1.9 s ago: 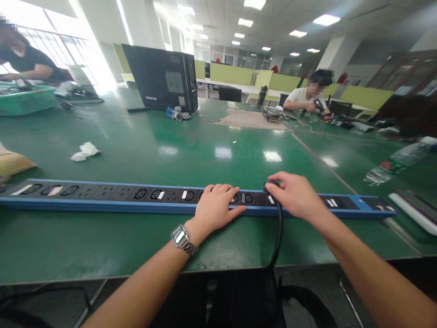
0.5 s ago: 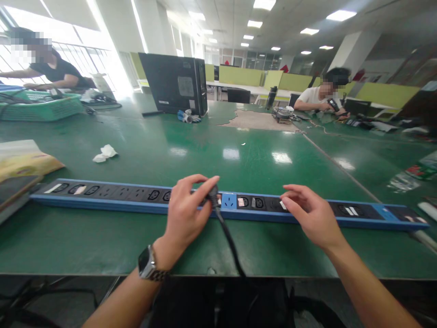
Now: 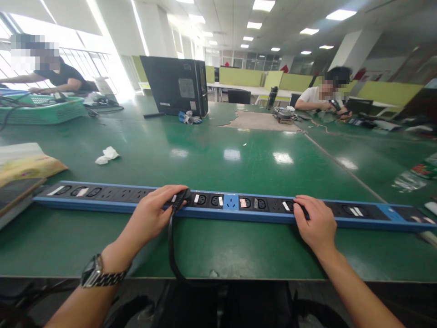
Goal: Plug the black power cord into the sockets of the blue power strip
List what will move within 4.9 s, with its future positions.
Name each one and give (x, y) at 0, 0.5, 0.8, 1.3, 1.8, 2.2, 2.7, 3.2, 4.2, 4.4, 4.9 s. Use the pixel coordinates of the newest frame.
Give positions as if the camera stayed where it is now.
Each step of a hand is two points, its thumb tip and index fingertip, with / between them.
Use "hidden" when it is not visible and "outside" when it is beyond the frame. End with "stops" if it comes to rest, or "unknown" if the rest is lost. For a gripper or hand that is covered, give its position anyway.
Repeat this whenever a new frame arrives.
black power cord with plug: (181, 199) (173, 179) (226, 198) (232, 203) (283, 197) (282, 200) (283, 202) (279, 202) (340, 206) (294, 204) (175, 198)
left hand: (186, 201)/(187, 191) (185, 186)/(184, 173) (230, 200)/(231, 190) (231, 205)/(234, 198) (280, 206)/(287, 175) (258, 210)/(251, 196) (258, 210)/(252, 195) (258, 209)/(251, 195) (257, 209)/(251, 194) (272, 216)/(271, 190) (187, 198)/(182, 188)
right hand: (296, 206)/(294, 202) (296, 206)/(293, 202) (297, 205)/(294, 202) (297, 205)/(293, 202) (279, 197)/(273, 191) (274, 199)/(275, 203) (273, 201)/(276, 199) (271, 202)/(273, 201) (334, 203)/(332, 201) unknown

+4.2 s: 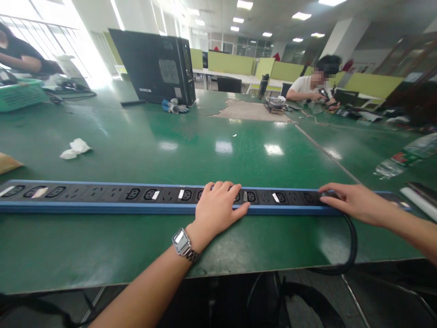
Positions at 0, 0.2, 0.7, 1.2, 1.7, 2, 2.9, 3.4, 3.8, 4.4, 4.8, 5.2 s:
black power cord with plug: (330, 197) (286, 196) (155, 195) (155, 188) (222, 198) (263, 198) (276, 200) (264, 195) (270, 194) (299, 184) (342, 194) (335, 198)
left hand: (248, 203)/(242, 188) (263, 211)/(262, 183) (170, 196)/(164, 185) (175, 192)/(172, 175) (220, 200)/(226, 188) (260, 201)/(264, 188) (271, 204)/(279, 192) (265, 196)/(268, 186) (269, 195)/(272, 187) (293, 188)/(305, 164) (247, 191)/(245, 175) (232, 194)/(229, 190)

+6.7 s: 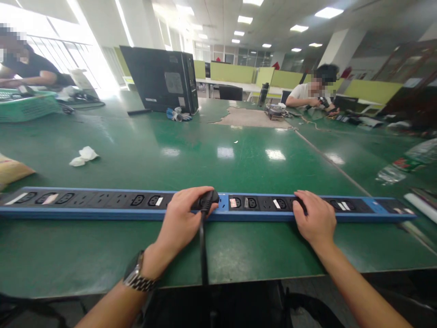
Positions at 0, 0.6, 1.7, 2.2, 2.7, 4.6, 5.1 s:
black power cord with plug: (208, 200) (253, 202) (271, 201) (298, 193) hidden (340, 203) (375, 175)
left hand: (209, 202)/(206, 190) (254, 205)/(250, 194) (269, 206)/(270, 197) (291, 195)/(295, 172) (236, 205)/(231, 193) (270, 229)/(274, 197) (278, 219)/(278, 204)
right hand: (295, 202)/(294, 195) (296, 202)/(295, 194) (295, 202)/(294, 194) (315, 185)/(299, 180) unknown

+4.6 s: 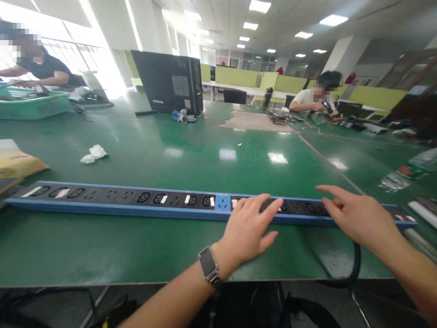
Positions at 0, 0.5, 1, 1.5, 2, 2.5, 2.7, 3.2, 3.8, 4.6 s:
black power cord with plug: (339, 206) (373, 179) (207, 188) (169, 197) (164, 188) (222, 203) (231, 200) (270, 202) (286, 200) (335, 204)
left hand: (271, 229)/(275, 198) (279, 220)/(280, 205) (214, 190)/(210, 174) (175, 202)/(174, 191) (180, 195)/(176, 183) (223, 206)/(223, 196) (238, 205)/(235, 195) (268, 206)/(270, 197) (281, 202)/(287, 190) (253, 204)/(251, 197)
right hand: (321, 196)/(320, 185) (355, 178)/(354, 184) (300, 195)/(299, 187) (298, 201)/(294, 197) (298, 202)/(294, 196) (298, 201)/(294, 196) (298, 202)/(294, 196) (298, 201)/(294, 196) (313, 188)/(300, 185) (327, 201)/(320, 200)

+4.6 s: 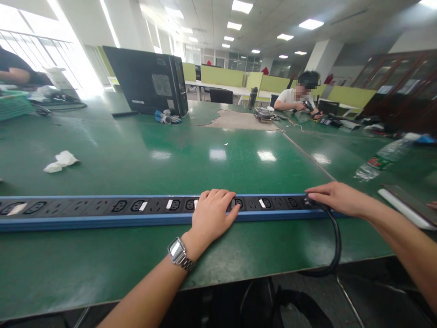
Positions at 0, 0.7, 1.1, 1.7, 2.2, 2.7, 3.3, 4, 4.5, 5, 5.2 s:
black power cord with plug: (316, 200) (315, 203) (310, 196) (132, 197) (149, 205) (203, 200) (208, 203) (254, 202) stops
left hand: (238, 205)/(237, 197) (237, 206)/(236, 198) (239, 208)/(238, 191) (138, 205)/(136, 187) (146, 209)/(151, 195) (200, 204)/(209, 194) (204, 205)/(211, 197) (249, 205)/(254, 196) (249, 206)/(253, 197) stops
right hand: (308, 197)/(304, 196) (303, 197)/(306, 199) (301, 194)/(306, 194) (276, 199)/(275, 197) stops

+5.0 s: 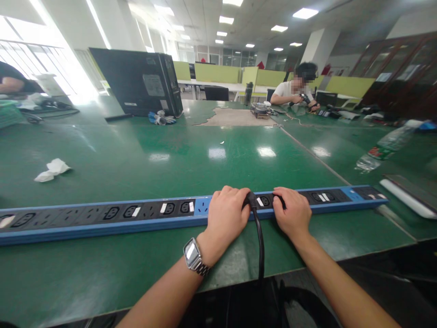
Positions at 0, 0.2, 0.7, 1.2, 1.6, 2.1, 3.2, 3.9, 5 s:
black power cord with plug: (251, 200) (253, 202) (277, 192) (314, 189) (317, 196) (301, 184) (138, 212) (139, 213) (222, 202)
left hand: (249, 206)/(251, 196) (249, 208)/(252, 197) (267, 200)/(271, 183) (242, 206)/(241, 199) (244, 211)/(243, 202) (249, 213)/(244, 188) (149, 213)/(149, 200) (152, 211)/(149, 200) (225, 208)/(221, 195)
right hand: (277, 198)/(273, 195) (277, 199)/(273, 196) (267, 195)/(266, 188) (301, 182)/(305, 189) (302, 193)/(308, 197) (287, 186)/(290, 184) (272, 197)/(268, 194) stops

